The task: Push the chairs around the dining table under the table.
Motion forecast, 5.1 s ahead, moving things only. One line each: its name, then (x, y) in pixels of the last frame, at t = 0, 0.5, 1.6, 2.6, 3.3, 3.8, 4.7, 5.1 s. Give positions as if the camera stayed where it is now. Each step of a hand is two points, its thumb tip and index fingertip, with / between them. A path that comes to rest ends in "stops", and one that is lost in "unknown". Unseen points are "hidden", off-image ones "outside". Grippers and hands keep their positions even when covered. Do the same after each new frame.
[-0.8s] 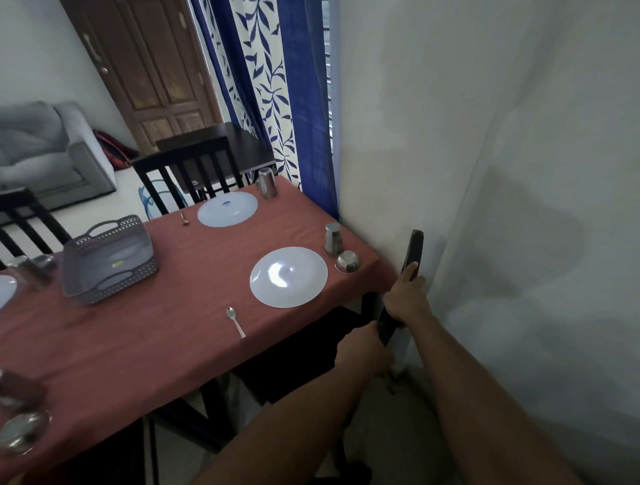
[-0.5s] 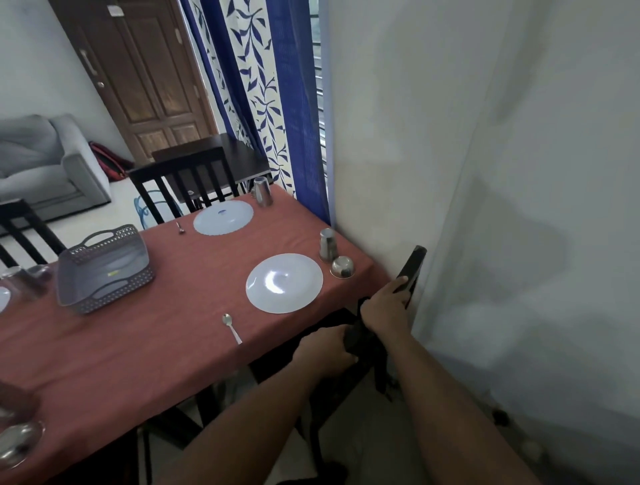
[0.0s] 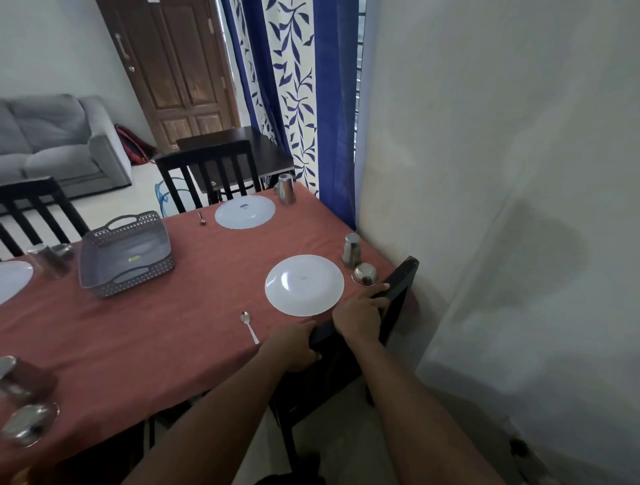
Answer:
black slat-back wooden chair: (345, 355) (334, 354) (322, 355) stops
left hand: (320, 357)/(324, 328) (300, 344)/(308, 320) (57, 432)/(64, 427) outside outside outside outside (43, 145)/(48, 148)
right hand: (346, 308)/(389, 289) (329, 301)/(373, 285) (97, 445)/(116, 427) outside outside outside outside (43, 146)/(47, 146)

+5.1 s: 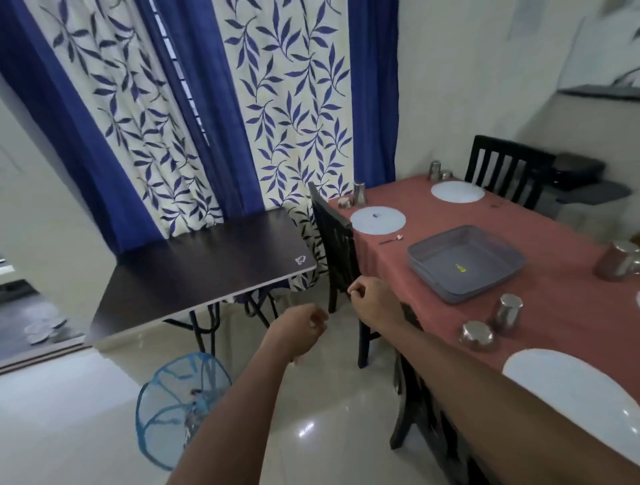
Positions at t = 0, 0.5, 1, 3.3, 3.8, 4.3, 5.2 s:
grey plastic basket: (465, 262) (465, 262) (465, 262) (415, 174) (311, 152) (284, 199) (268, 236)
left hand: (322, 325)/(325, 320) (307, 273)/(311, 272) (349, 205)/(353, 204) (422, 130)/(433, 117) (310, 116)/(314, 106) (285, 165)/(281, 158) (261, 212)/(260, 207)
right hand: (356, 292)/(349, 295) (328, 261)/(325, 264) (373, 236)/(368, 243) unknown

